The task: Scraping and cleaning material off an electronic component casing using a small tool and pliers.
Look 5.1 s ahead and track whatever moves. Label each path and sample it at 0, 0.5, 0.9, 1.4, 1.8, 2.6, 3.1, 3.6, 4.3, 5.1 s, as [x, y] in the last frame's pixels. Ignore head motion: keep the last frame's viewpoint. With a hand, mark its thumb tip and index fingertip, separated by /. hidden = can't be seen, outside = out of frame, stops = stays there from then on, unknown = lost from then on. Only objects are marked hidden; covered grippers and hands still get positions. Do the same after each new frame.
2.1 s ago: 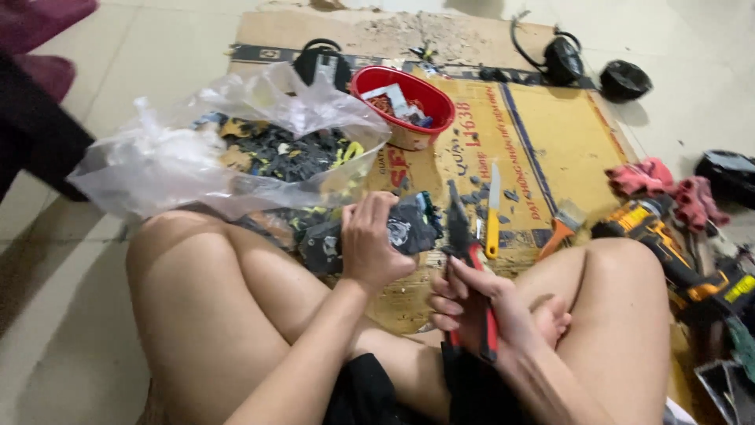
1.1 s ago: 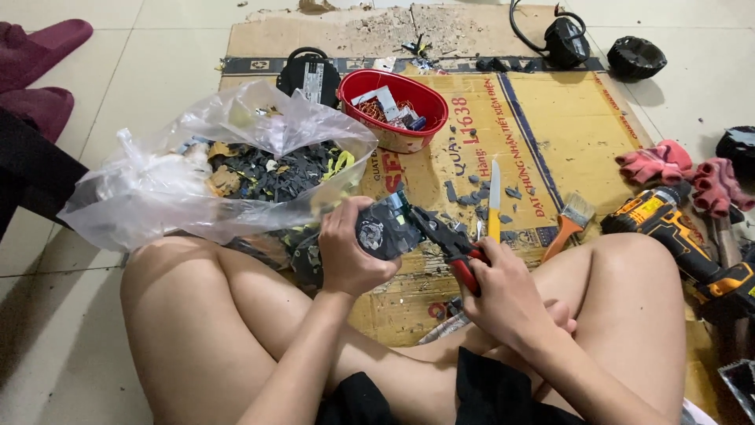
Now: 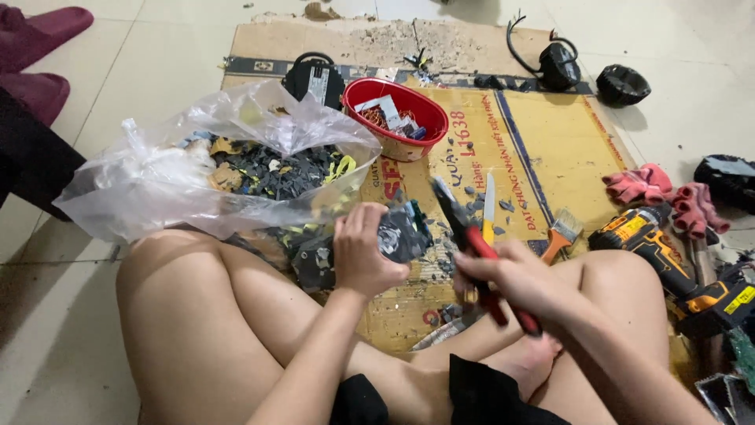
red and black pliers: [478, 248] [372, 185] [367, 184] [503, 237] [500, 277] [479, 268] [482, 279] [490, 271] [471, 261] [477, 274]
dark gray electronic casing: [362, 244] [366, 251] [366, 251] [369, 243] [380, 244] [376, 249] [375, 248] [367, 247] [369, 246] [364, 250]
left hand: [399, 259]/[391, 215] [402, 269]/[394, 221] [400, 268]/[393, 220] [410, 259]/[400, 211] [421, 255]/[406, 213] [416, 247]/[410, 226] [414, 249]/[407, 227] [417, 247]/[397, 218] [410, 261]/[394, 216] [405, 264]/[392, 222]
right hand: [451, 258]/[470, 292] [383, 201]/[390, 212] [380, 205]/[385, 210] [501, 266]/[495, 265] [500, 315]/[502, 305] [493, 300]/[498, 294] [490, 305]/[490, 312] [502, 311]/[478, 308] [492, 294]/[483, 277] [499, 306]/[481, 287]

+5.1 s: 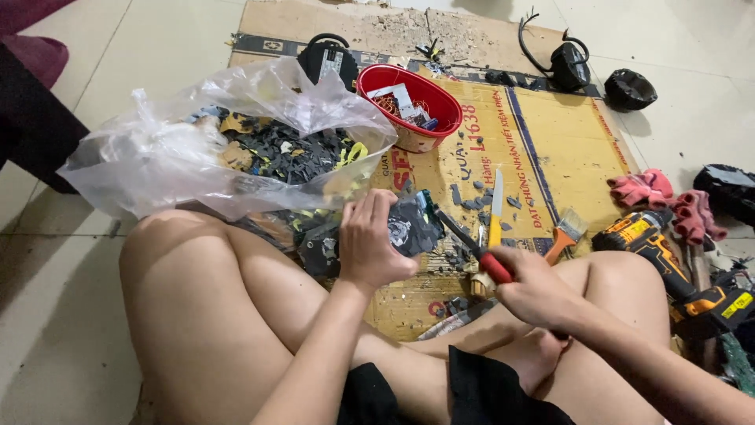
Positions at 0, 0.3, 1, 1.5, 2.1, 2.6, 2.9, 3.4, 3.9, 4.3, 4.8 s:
red and black pliers: [490, 262] [500, 292] [421, 201] [370, 203] [509, 195] [533, 206] [523, 226] stops
dark gray electronic casing: [369, 234] [375, 246] [364, 251] [368, 256] [371, 255] [379, 248] [376, 257] [375, 258] [371, 261] [367, 261] [364, 261]
small screwdriver with taped wooden handle: [481, 280] [481, 280] [481, 280] [481, 280] [481, 280] [481, 280] [475, 263] [479, 280] [471, 283] [467, 279] [461, 276]
left hand: [410, 249]/[399, 206] [420, 262]/[410, 217] [418, 265]/[417, 217] [411, 272]/[410, 249] [407, 273]/[415, 230] [419, 263]/[410, 223] [424, 242]/[400, 236] [412, 229]/[394, 235] [405, 234]/[389, 240] stops
right hand: [504, 295]/[486, 276] [526, 330]/[482, 307] [447, 230]/[420, 207] [394, 210]/[363, 223] [510, 215]/[481, 201] [524, 222]/[536, 215] [466, 282]/[484, 263] [471, 284]/[476, 305] [465, 295]/[462, 297] [459, 290]/[467, 301] [452, 284]/[456, 293]

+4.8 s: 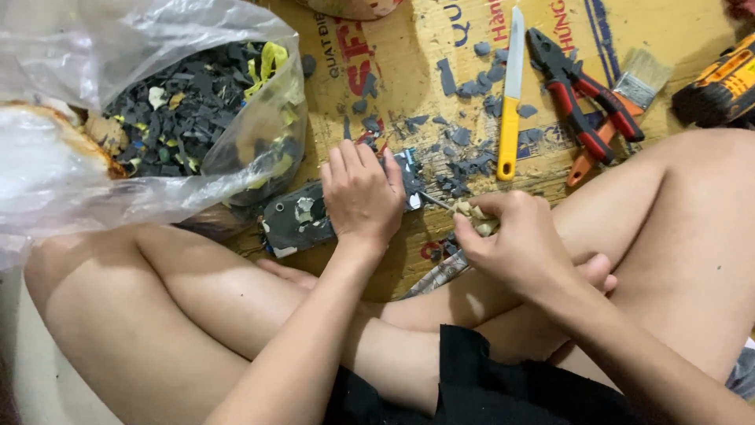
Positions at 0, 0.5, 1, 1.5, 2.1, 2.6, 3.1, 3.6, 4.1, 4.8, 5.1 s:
dark gray electronic casing: [341, 203] [342, 201] [349, 200] [349, 203] [340, 203] [335, 204] [346, 206] [344, 206] [340, 205] [365, 197] [355, 200]
small screwdriver with taped wooden handle: [470, 214] [451, 215] [437, 216] [484, 216] [462, 189] [456, 185] [443, 222] [439, 220] [437, 225] [479, 233] [465, 237]
left hand: [386, 151]/[369, 159] [388, 150]/[372, 158] [391, 153]/[375, 158] [393, 154]/[377, 161] [387, 152]/[372, 158] [385, 150]/[372, 152] [395, 152]/[380, 155] [390, 149]/[383, 156] [390, 149]/[386, 158] [415, 141]/[405, 143] [404, 144]/[393, 146]
right hand: [460, 221]/[469, 228] [440, 224]/[456, 224] [426, 234]/[449, 209] [474, 225]/[484, 215] [459, 193]/[472, 214] [450, 192]/[481, 199] [438, 247]/[457, 241] [446, 245]/[456, 216] [445, 247]/[451, 219] [490, 249]/[518, 244] [483, 243]/[503, 224]

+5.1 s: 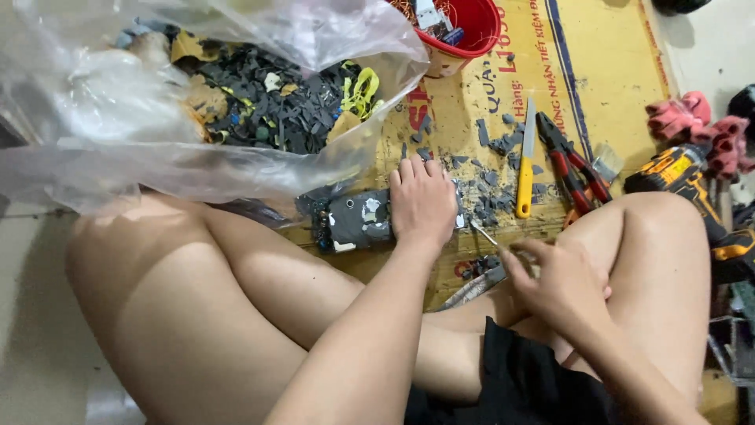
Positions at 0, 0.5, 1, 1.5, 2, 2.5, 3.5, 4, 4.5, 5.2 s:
red and black pliers: [569, 163] [550, 155] [595, 129] [633, 253] [539, 235] [515, 227] [578, 267] [569, 176] [564, 188] [564, 188]
dark gray electronic casing: [389, 217] [401, 220] [409, 227] [438, 214] [437, 222] [414, 214] [409, 218] [403, 223] [413, 219] [413, 219]
small screwdriver with taped wooden handle: [500, 249] [442, 257] [442, 257] [442, 257] [442, 257] [442, 257] [442, 257] [442, 257] [448, 259] [507, 241]
left hand: [446, 175]/[432, 176] [440, 179]/[422, 181] [443, 172]/[423, 190] [450, 135]/[435, 175] [442, 146]/[433, 166] [433, 135]/[422, 160] [447, 149]/[430, 166] [437, 170]/[423, 181] [432, 253]/[415, 246] [501, 244]/[478, 235]
right hand: [510, 256]/[515, 246] [543, 191]/[563, 185] [581, 160]/[580, 172] [580, 261]/[589, 277] [524, 277]/[538, 270] [513, 270]/[520, 287] [560, 295]/[549, 293] [563, 202]/[579, 192] [472, 292]/[467, 294] [495, 270]/[487, 270]

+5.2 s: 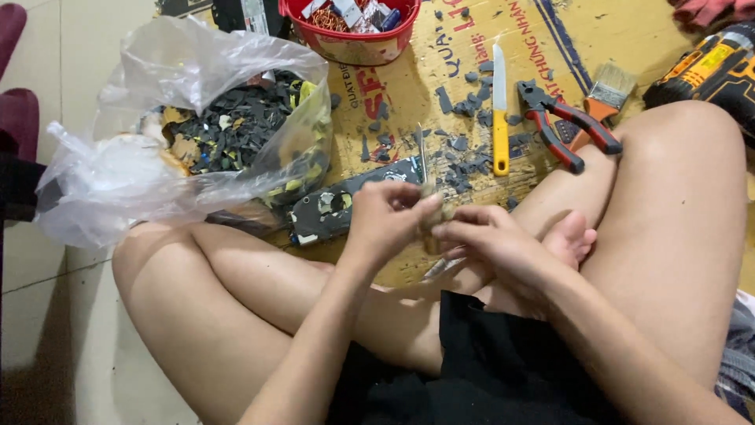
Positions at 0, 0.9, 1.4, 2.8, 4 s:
small screwdriver with taped wooden handle: [429, 201] [460, 211] [461, 206] [438, 206] [445, 221]
left hand: [440, 205]/[427, 202] [371, 162]/[364, 174] [371, 164]/[363, 177] [372, 170]/[362, 180] [370, 172]/[361, 178]
right hand: [433, 233]/[434, 235] [458, 219]/[474, 231] [463, 218]/[467, 221] [434, 216]/[447, 226] [440, 235]/[446, 224]

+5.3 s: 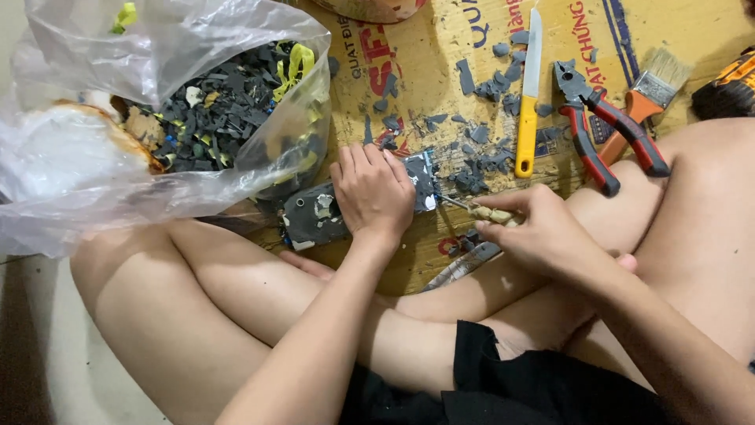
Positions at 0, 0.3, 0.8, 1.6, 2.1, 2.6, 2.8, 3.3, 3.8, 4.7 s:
small screwdriver with taped wooden handle: [487, 214] [477, 212] [460, 235] [484, 214] [483, 207] [470, 191] [466, 196] [451, 237] [477, 226] [454, 226]
right hand: [485, 233]/[474, 205] [472, 229]/[465, 206] [458, 253]/[458, 217] [484, 234]/[475, 205] [484, 227]/[474, 201] [468, 204]/[461, 191] [459, 208]/[464, 188] [453, 263]/[452, 216] [467, 239]/[470, 209] [455, 248]/[452, 209]

